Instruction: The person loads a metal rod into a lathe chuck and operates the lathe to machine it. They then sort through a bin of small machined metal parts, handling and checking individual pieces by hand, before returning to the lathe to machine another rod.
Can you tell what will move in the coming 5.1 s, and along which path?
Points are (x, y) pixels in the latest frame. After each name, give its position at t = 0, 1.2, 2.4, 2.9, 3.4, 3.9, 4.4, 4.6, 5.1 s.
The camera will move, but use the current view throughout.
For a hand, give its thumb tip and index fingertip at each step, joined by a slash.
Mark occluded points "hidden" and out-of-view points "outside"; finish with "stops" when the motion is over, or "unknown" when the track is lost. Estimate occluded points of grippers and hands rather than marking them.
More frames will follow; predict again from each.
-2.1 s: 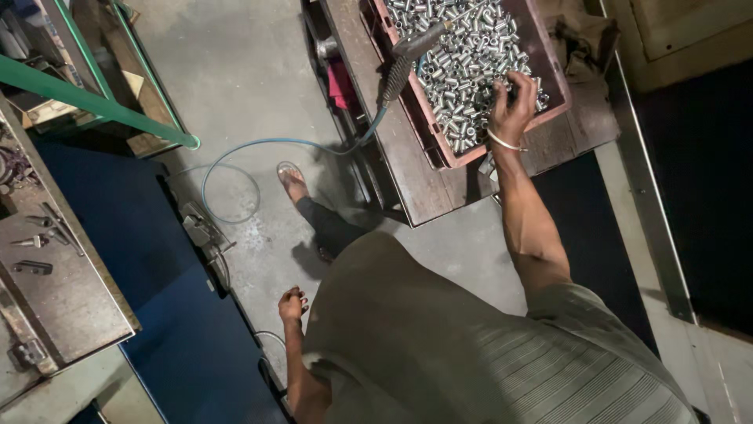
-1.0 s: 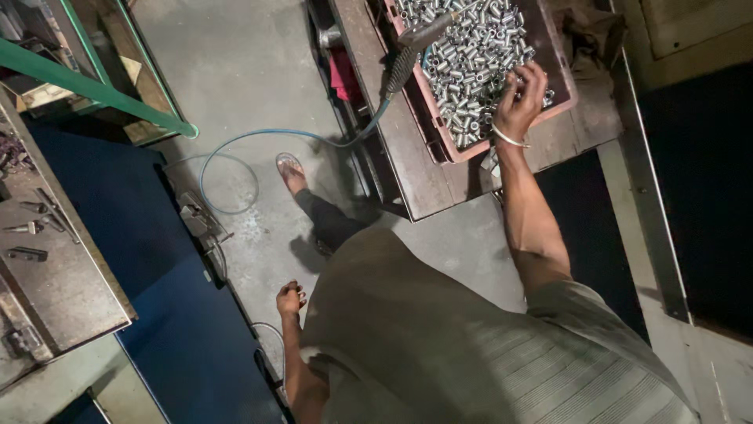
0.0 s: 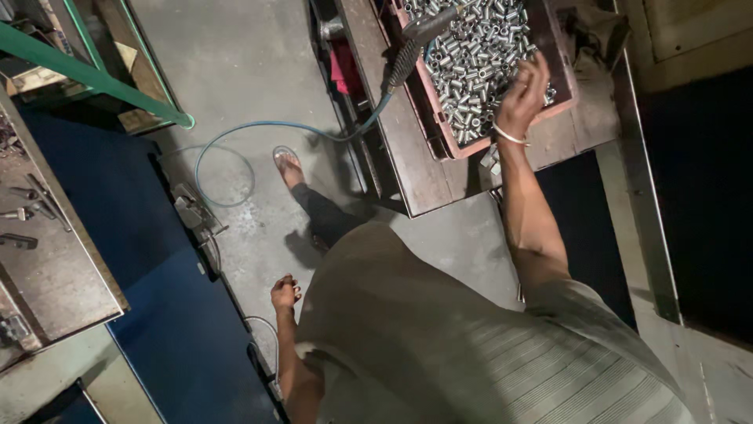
small machined metal sleeve: hidden hidden hidden (474, 71) (541, 18) outside hidden hidden hidden
small machined metal sleeve: hidden hidden hidden hidden hidden hidden hidden (483, 77) (544, 30)
right hand: (520, 66)/(518, 57) (513, 63)/(523, 50) (509, 52)/(538, 31) (459, 77)/(471, 56) (532, 1)/outside outside (460, 99)/(481, 54) (471, 94)/(479, 65) (538, 42)/(541, 24)

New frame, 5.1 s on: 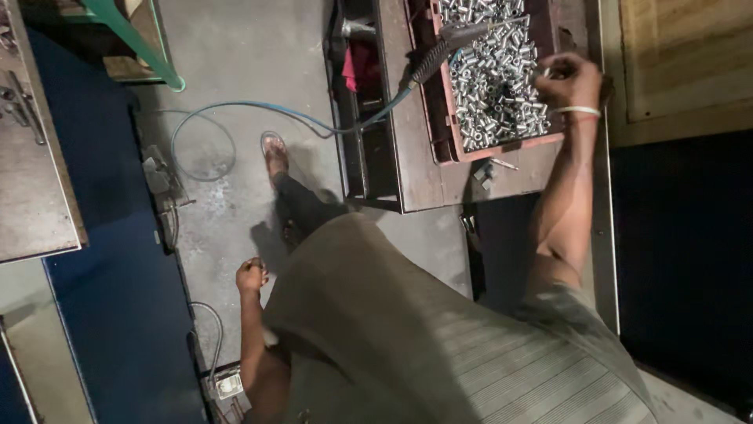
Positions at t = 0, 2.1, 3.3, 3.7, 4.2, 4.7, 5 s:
left hand: (258, 247)/(263, 251) (11, 318)/outside (94, 354)/(104, 370) (120, 393)/(133, 408) outside outside outside

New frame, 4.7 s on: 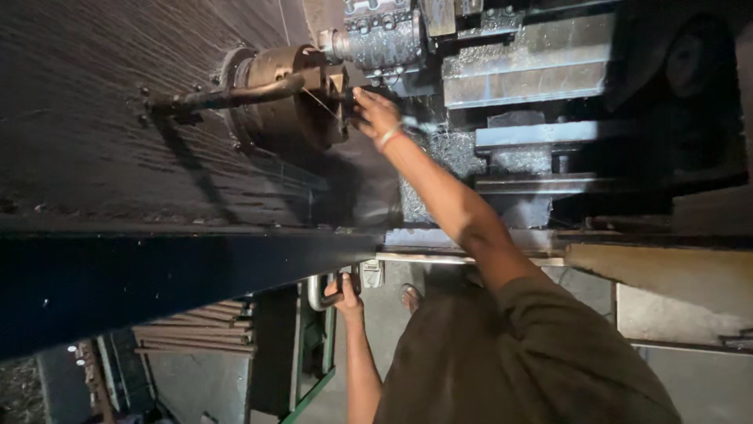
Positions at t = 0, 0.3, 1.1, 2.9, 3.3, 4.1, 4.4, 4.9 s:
blue sliding lathe door with window and handle: (135, 283) (128, 259) hidden hidden (222, 240) (222, 313) (221, 312) (224, 323)
left hand: (344, 272)/(351, 280) (333, 267)/(344, 282) (284, 256)/(286, 257) unknown
right hand: (359, 88)/(357, 89) (435, 174)/(439, 164) outside outside (514, 304)/(520, 289) (415, 185)/(412, 174) (411, 148)/(409, 142) (370, 103)/(368, 97)

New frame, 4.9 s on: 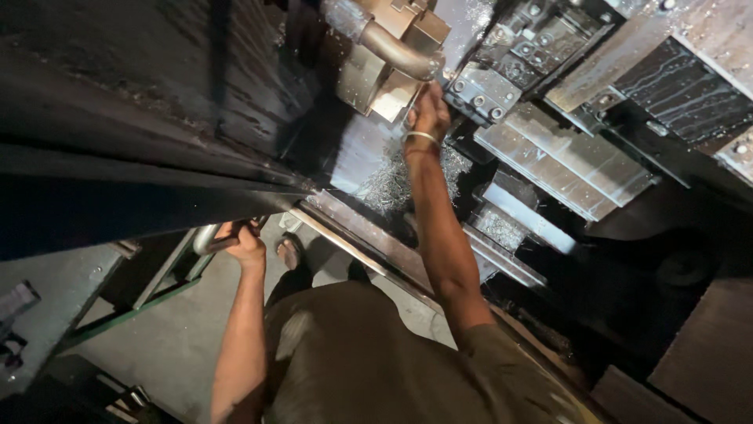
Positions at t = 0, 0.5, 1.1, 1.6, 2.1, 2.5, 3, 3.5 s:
blue sliding lathe door with window and handle: (106, 210) (120, 188) (132, 166) (148, 132) (201, 122) (218, 125) (212, 107) (279, 88)
left hand: (242, 220)/(251, 215) (244, 215)/(253, 213) (241, 208)/(254, 211) (245, 204)/(257, 208) (253, 202)/(263, 203) (253, 207)/(256, 198) (264, 198)/(269, 200) (359, 266)/(357, 263)
right hand: (426, 84)/(427, 74) (429, 76)/(429, 69) (446, 78)/(442, 74) (444, 68)/(439, 54) (447, 62)/(439, 64) (446, 66)/(438, 62) (450, 157)/(457, 144) (461, 377)/(457, 371)

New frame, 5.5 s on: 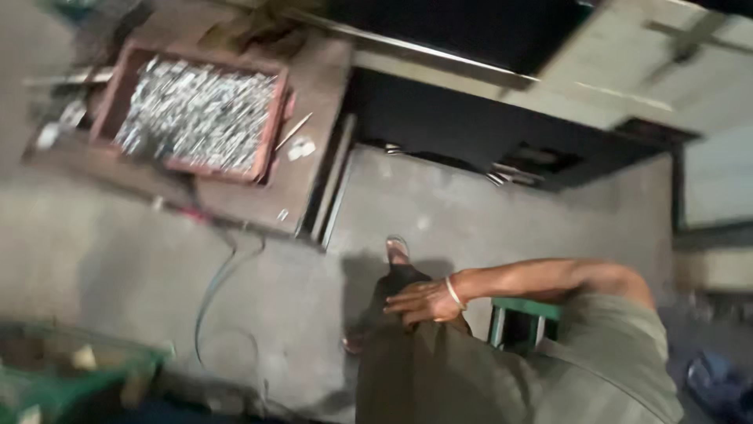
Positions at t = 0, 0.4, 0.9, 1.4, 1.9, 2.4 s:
black sliding lathe door with window and handle: (471, 26) (471, 26) (471, 26) (471, 26) outside outside
left hand: (247, 376)/(241, 383) (355, 274)/(349, 274) (378, 219)/(372, 218) (523, 67)/(526, 36) (580, 71)/(578, 74) (457, 68)/(457, 65)
right hand: (430, 322)/(408, 324) (432, 276)/(408, 264) (472, 273)/(456, 238) (458, 269)/(452, 226) (465, 217)/(452, 190) (484, 116)/(477, 100)

